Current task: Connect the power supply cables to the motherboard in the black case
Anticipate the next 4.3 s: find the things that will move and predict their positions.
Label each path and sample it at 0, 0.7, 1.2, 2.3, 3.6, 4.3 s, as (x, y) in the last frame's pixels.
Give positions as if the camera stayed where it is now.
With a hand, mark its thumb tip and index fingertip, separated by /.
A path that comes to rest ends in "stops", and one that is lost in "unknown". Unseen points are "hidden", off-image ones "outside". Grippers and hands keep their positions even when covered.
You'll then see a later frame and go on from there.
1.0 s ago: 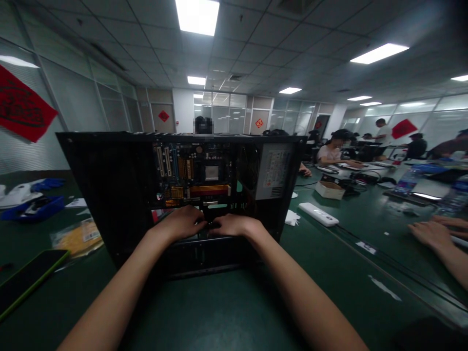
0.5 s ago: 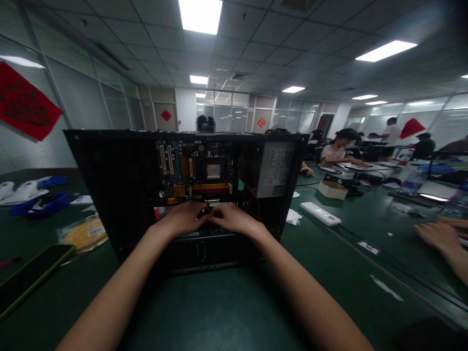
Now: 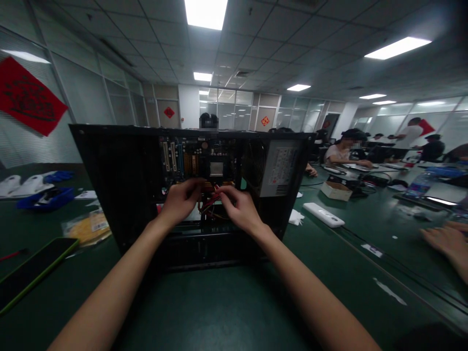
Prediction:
multicolored power supply cable bundle: (209, 199) (215, 203) (214, 209) (215, 210) (213, 214) (212, 215)
left hand: (202, 187)/(207, 182) (208, 195)/(211, 188) (208, 197)/(211, 190) (209, 197)/(213, 189) (204, 203)/(206, 204) (201, 203)/(201, 205)
right hand: (221, 195)/(213, 193) (222, 199)/(220, 184) (211, 205)/(209, 191) (225, 204)/(210, 191) (225, 214)/(220, 211) (223, 215)/(220, 213)

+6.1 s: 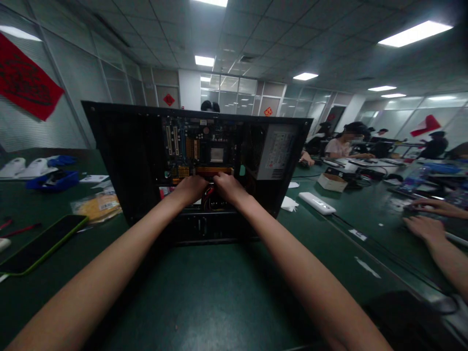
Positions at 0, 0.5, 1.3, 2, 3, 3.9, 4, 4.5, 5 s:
left hand: (207, 187)/(208, 189) (200, 179)/(204, 179) (169, 155)/(155, 174) (166, 148)/(175, 150) unknown
right hand: (217, 182)/(214, 183) (228, 184)/(221, 182) (236, 172)/(239, 157) (238, 151)/(227, 148) (156, 252)/(147, 207) (224, 199)/(170, 172) (264, 144)/(224, 125) (237, 144)/(191, 143) (232, 169)/(203, 178)

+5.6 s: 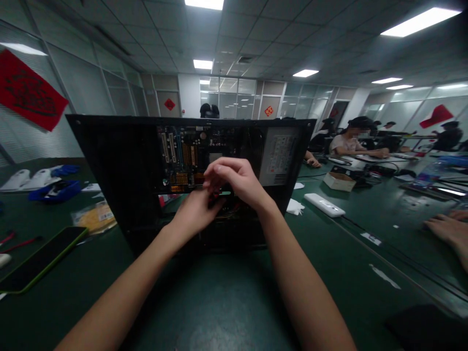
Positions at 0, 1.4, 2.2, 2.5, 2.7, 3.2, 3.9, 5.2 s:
multicolored power supply cable bundle: (228, 208) hidden (204, 193) (206, 190) (208, 198) (226, 184) (230, 181) (246, 201)
left hand: (224, 200)/(223, 196) (215, 205)/(216, 211) (197, 194)/(200, 191) (204, 200)/(201, 205) (214, 195)/(212, 206) (226, 220)/(228, 173) (198, 170)/(203, 166) (239, 188)/(238, 175)

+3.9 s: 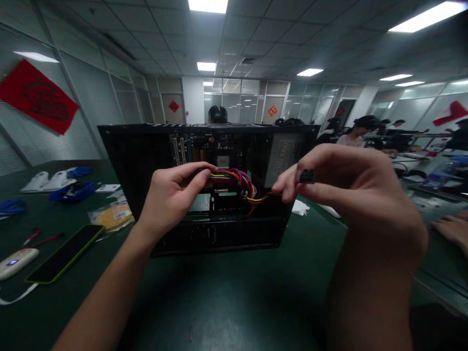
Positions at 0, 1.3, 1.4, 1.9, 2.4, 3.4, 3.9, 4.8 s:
multicolored power supply cable bundle: (240, 182) (255, 199) (256, 199) (255, 198) (252, 200) (248, 201) (248, 202) (226, 211)
left hand: (213, 173)/(216, 169) (251, 190)/(249, 177) (251, 187)/(248, 175) (247, 175)/(242, 165) (241, 172)/(239, 167) (241, 168)/(240, 172) (239, 176)/(239, 175) (220, 195)/(225, 185)
right hand: (295, 191)/(297, 184) (259, 185)/(253, 171) (256, 184)/(248, 171) (252, 174)/(239, 166) (245, 176)/(235, 170) (237, 177)/(234, 171) (239, 172)/(237, 167) (216, 187)/(219, 189)

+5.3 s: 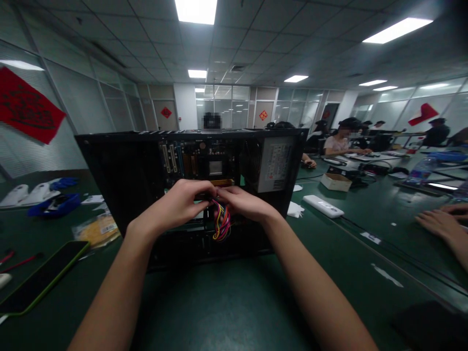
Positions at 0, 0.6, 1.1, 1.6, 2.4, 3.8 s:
multicolored power supply cable bundle: (222, 218) (217, 202) (211, 202) (210, 201) (228, 200) (217, 211)
left hand: (214, 203)/(219, 201) (207, 187)/(212, 178) (213, 180)/(207, 168) (199, 171)/(198, 160) (211, 177)/(216, 165) (217, 202)/(211, 202)
right hand: (211, 191)/(209, 200) (218, 177)/(216, 177) (214, 180)/(217, 174) (215, 178)/(216, 177) (231, 180)/(229, 171) (221, 203)/(226, 205)

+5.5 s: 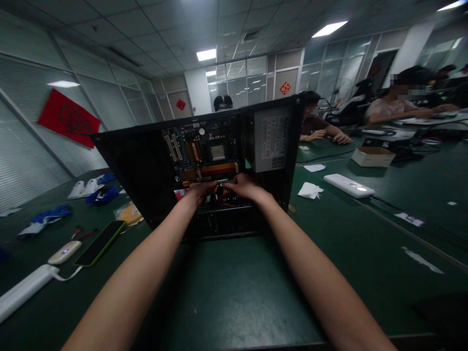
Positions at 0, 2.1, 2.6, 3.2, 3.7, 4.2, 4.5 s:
left hand: (221, 182)/(214, 185) (214, 185)/(217, 185) (216, 186)/(218, 186) (214, 186)/(219, 187) (214, 184)/(216, 183) (216, 192)/(220, 189) (220, 192)/(225, 190)

